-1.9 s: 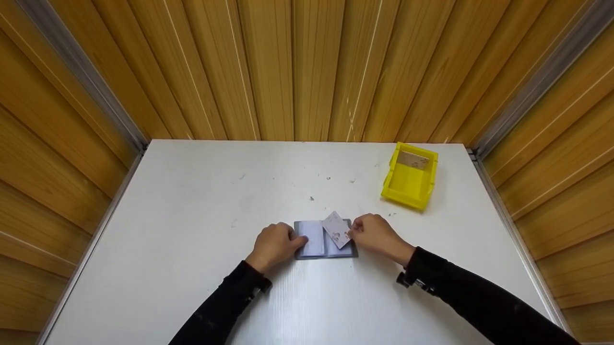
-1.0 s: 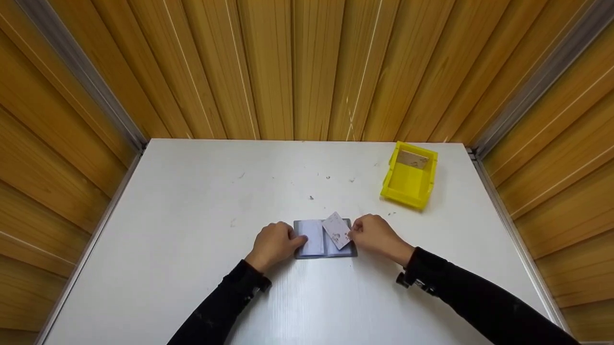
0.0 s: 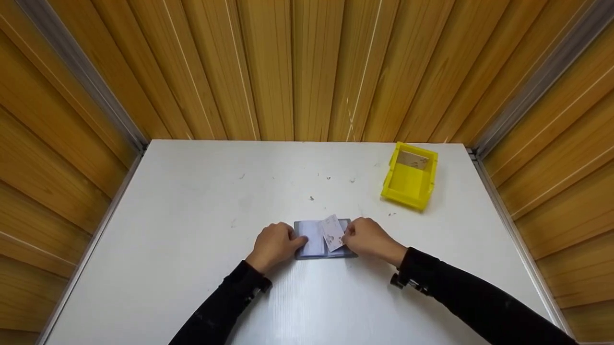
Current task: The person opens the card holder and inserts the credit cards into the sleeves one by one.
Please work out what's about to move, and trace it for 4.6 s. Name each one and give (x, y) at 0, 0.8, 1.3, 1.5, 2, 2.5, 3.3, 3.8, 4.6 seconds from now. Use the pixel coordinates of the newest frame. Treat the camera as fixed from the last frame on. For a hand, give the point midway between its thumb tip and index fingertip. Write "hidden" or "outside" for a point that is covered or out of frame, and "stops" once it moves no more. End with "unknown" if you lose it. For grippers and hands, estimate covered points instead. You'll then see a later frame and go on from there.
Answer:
white patterned credit card: (332, 233) (330, 234) (327, 234) (325, 234) (321, 235) (317, 235) stops
left hand: (304, 246) (304, 246) (304, 247) (305, 247) (304, 247) (304, 246) (301, 245) (301, 244) (293, 238)
right hand: (352, 245) (350, 247) (346, 251) (342, 251) (338, 252) (337, 251) (333, 247) (331, 246) (355, 231)

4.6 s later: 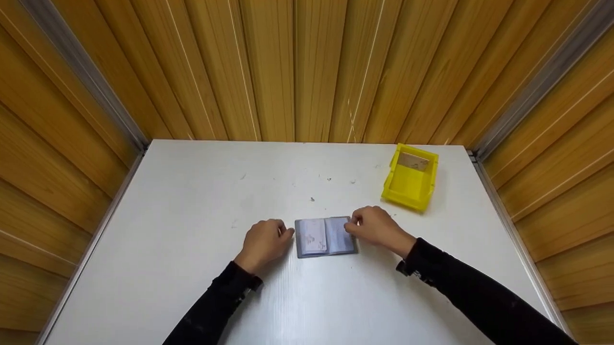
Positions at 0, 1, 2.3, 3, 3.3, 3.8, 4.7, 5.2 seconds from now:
gray card holder: (326, 237) (327, 236) (320, 238) (309, 248) (308, 231) (308, 234) (320, 233) (319, 233)
right hand: (356, 233) (376, 236) (333, 224) (299, 237) (297, 246) (303, 245) (333, 228) (331, 230)

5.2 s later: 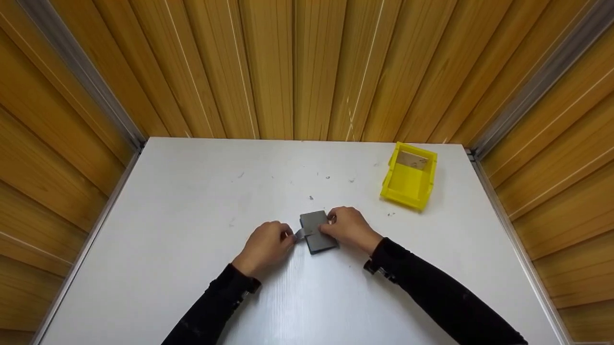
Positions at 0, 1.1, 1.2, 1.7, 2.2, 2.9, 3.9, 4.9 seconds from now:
gray card holder: (318, 232) (321, 227) (323, 226) (338, 200) (318, 224) (326, 232) (327, 233) (320, 230)
left hand: (298, 241) (294, 240) (294, 240) (296, 238) (301, 243) (303, 237) (316, 243) (311, 227)
right hand: (329, 229) (330, 220) (333, 217) (345, 203) (322, 233) (339, 226) (351, 234) (338, 247)

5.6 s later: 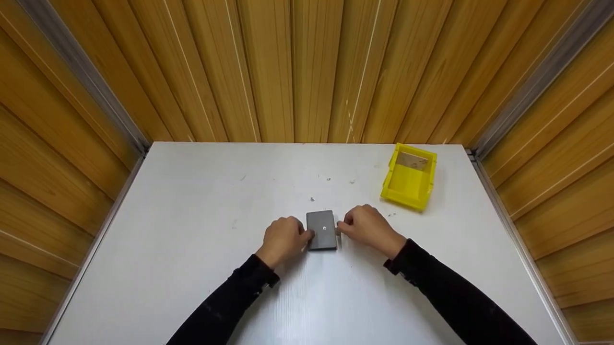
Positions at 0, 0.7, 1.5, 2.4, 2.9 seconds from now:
right hand: (346, 232) (345, 231) (331, 235) (330, 239) (327, 241)

